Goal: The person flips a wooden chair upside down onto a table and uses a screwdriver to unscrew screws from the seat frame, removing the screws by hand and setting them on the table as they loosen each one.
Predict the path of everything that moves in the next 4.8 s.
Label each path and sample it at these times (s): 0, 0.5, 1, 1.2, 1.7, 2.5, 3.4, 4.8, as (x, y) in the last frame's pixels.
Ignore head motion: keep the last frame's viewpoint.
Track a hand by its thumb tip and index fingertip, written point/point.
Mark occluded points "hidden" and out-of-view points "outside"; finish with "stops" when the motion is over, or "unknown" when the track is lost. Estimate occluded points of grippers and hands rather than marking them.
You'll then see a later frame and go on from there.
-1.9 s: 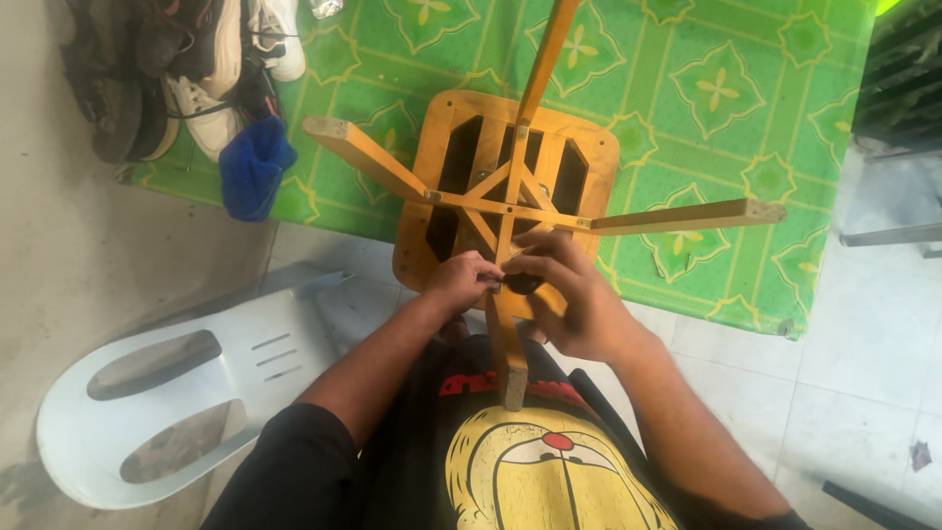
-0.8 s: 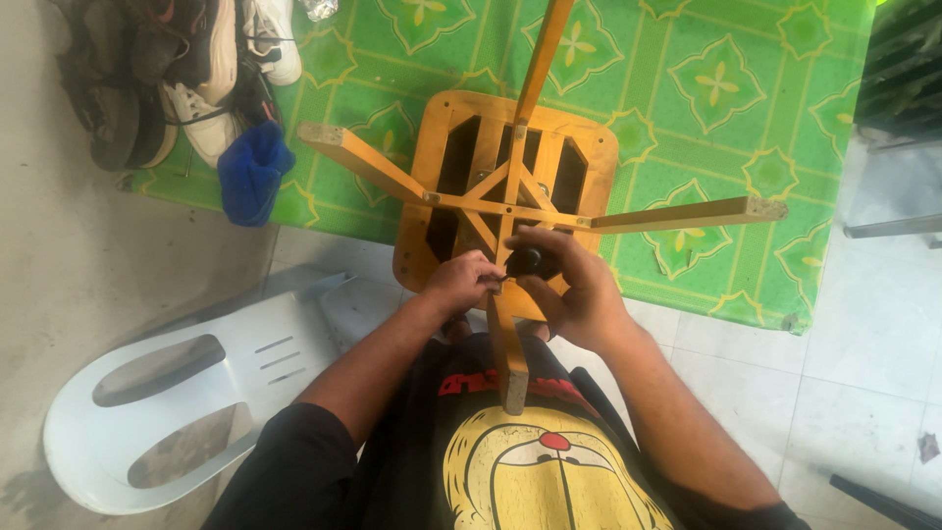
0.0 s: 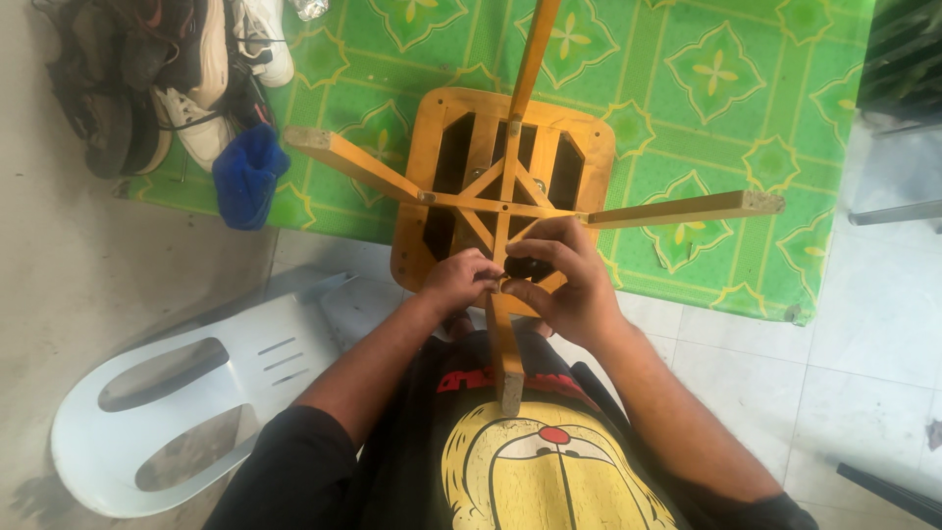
black-handled screwdriver: (520, 268) (519, 271) (524, 263) (526, 260) (527, 253) (596, 262) (722, 304) (509, 223)
small metal screw: (496, 281) (496, 283) (497, 281) (497, 281) (497, 277) hidden (660, 236) hidden
left hand: (497, 287)/(499, 275) (498, 286)/(493, 278) (500, 287)/(497, 279) (500, 287)/(495, 278) (498, 279)/(499, 272) (487, 331)/(482, 325) (658, 247)/(656, 244) (433, 308)/(434, 293)
right hand: (508, 287)/(513, 249) (510, 290)/(508, 252) (509, 283)/(517, 239) (516, 273)/(523, 231) (520, 271)/(519, 226) (589, 276)/(583, 246) (708, 298)/(710, 286) (519, 204)/(524, 174)

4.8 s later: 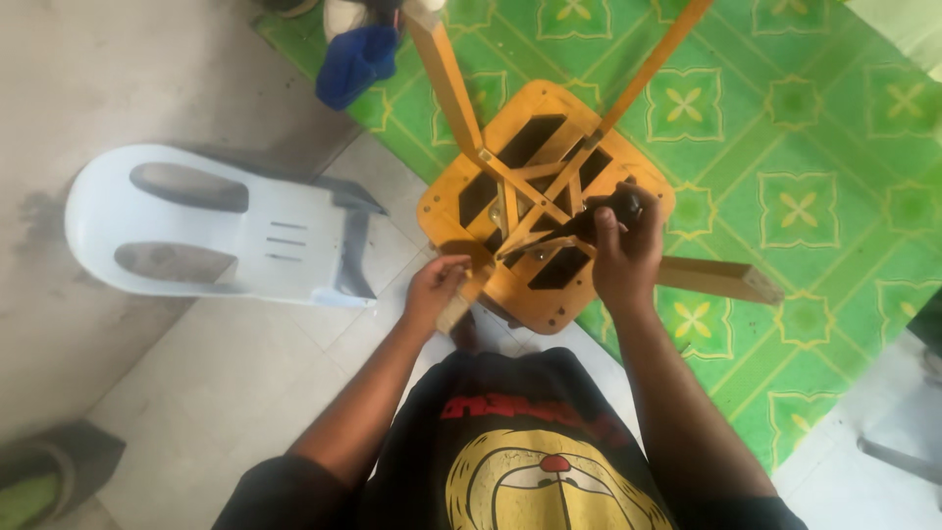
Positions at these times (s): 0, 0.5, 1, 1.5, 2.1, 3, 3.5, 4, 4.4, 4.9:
black-handled screwdriver: (584, 224) (603, 209) (611, 180) (604, 178) (604, 182) (605, 179) (603, 179) (601, 182) (601, 174) (597, 174)
left hand: (464, 271)/(470, 260) (510, 263)/(513, 264) (523, 259)/(520, 262) (524, 263)/(520, 266) (523, 264)/(523, 272) (518, 265)/(518, 274) (506, 269)/(513, 275) (504, 258)/(515, 278) (507, 259)/(518, 276) (512, 264)/(521, 275)
right hand: (603, 212)/(619, 189) (621, 189)/(632, 174) (624, 156)/(635, 146) (617, 151)/(629, 148) (617, 157)/(632, 150) (626, 156)/(629, 144) (627, 151)/(628, 139) (630, 147)/(631, 143) (625, 146)/(633, 127) (618, 149)/(622, 131)

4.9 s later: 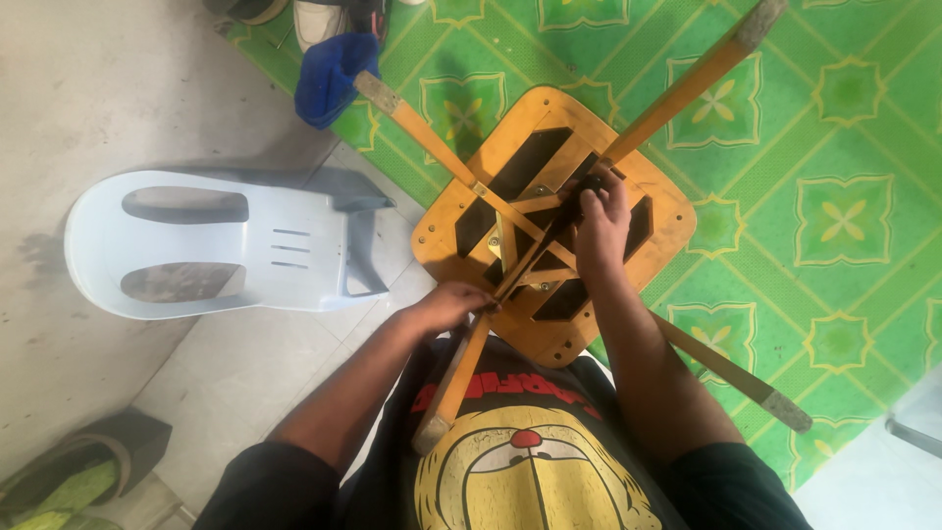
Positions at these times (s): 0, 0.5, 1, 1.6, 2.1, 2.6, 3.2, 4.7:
black-handled screwdriver: (565, 215) (567, 215) (569, 218) (569, 217) (566, 217) (566, 219) (573, 205) (535, 309)
right hand: (586, 191)/(593, 168) (589, 189)/(602, 166) (595, 190)/(603, 170) (593, 186)/(595, 167) (588, 182)/(596, 166) (578, 190)/(599, 170) (597, 182)/(614, 153) (527, 310)/(528, 301)

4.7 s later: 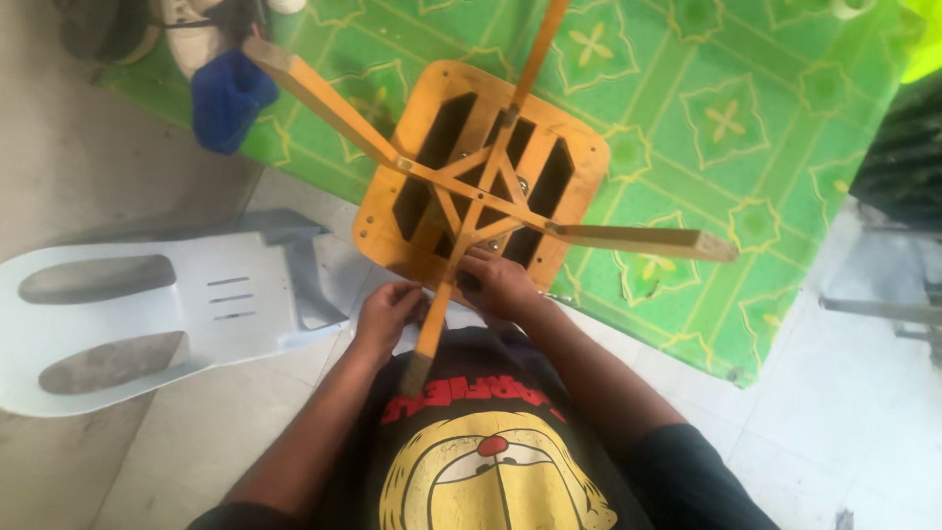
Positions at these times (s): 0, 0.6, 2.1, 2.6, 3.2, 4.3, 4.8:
black-handled screwdriver: (468, 280) (614, 312) (643, 319) (493, 330) (602, 398) (477, 268) (474, 259)
left hand: (418, 291)/(421, 286) (528, 337)/(522, 327) (562, 316)/(557, 309) (399, 341)/(377, 333) (359, 299)/(353, 295) (429, 259)/(432, 252) (433, 267)/(440, 263)
right hand: (461, 283)/(460, 273) (603, 308)/(610, 303) (624, 324)/(636, 301) (480, 346)/(474, 311) (595, 434)/(651, 373) (468, 285)/(487, 244) (461, 274)/(483, 235)

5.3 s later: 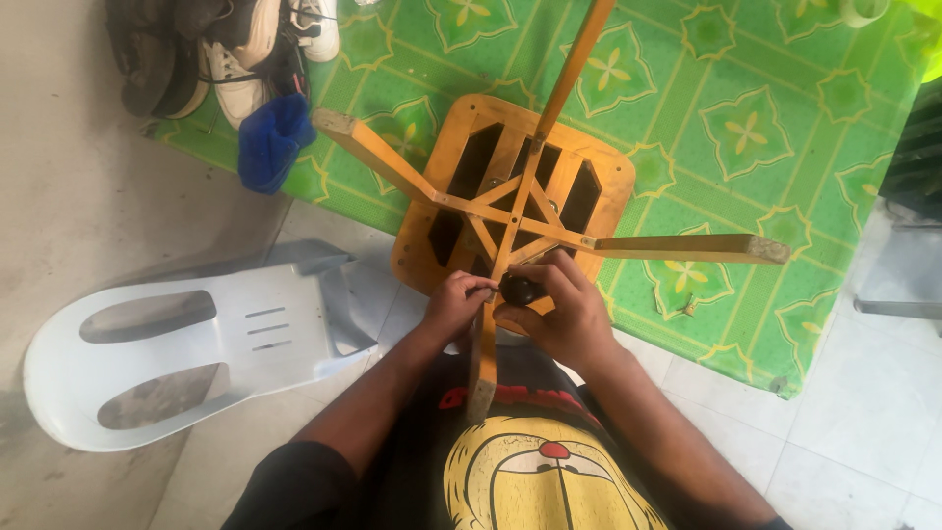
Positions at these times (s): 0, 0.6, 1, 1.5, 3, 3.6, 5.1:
black-handled screwdriver: (517, 289) (505, 297) (515, 294) (520, 299) (477, 255) (476, 255) (493, 230)
small metal screw: (493, 290) (489, 293) (497, 295) (495, 298) (465, 282) (464, 283) (463, 275)
left hand: (490, 292)/(494, 287) (491, 297)/(492, 288) (496, 302)/(500, 295) (493, 301)/(493, 291) (460, 285)/(473, 281) (462, 286)/(474, 280) (460, 279)/(462, 271)
right hand: (497, 316)/(515, 271) (502, 317)/(489, 278) (504, 322)/(495, 274) (504, 336)/(504, 283) (469, 275)/(490, 236) (468, 276)/(489, 236) (493, 254)/(506, 219)

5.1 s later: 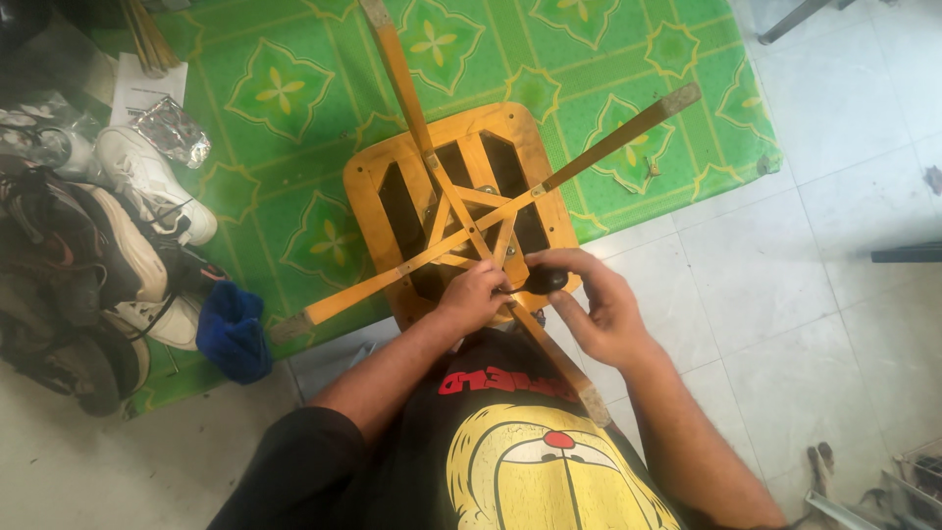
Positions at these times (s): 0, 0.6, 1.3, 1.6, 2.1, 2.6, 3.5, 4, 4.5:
black-handled screwdriver: (540, 280) (542, 287) (548, 285) (546, 275) (605, 272) (611, 281) (667, 231) (657, 248) (555, 223)
small metal screw: (509, 293) (510, 296) (508, 298) (512, 297) (533, 278) (586, 276) (680, 180) hidden hidden
left hand: (509, 299)/(506, 290) (505, 298)/(510, 291) (512, 303)/(508, 294) (515, 302)/(508, 293) (530, 282)/(535, 274) (580, 281)/(581, 269) (523, 283)/(525, 272) (514, 301)/(516, 295) (532, 298)/(534, 288)
right hand: (554, 301)/(546, 264) (537, 309)/(543, 272) (552, 300)/(549, 263) (537, 295)/(550, 244) (585, 280)/(593, 241) (593, 287)/(594, 278) (679, 189)/(678, 192) (657, 219)/(659, 199) (555, 175)/(550, 153)

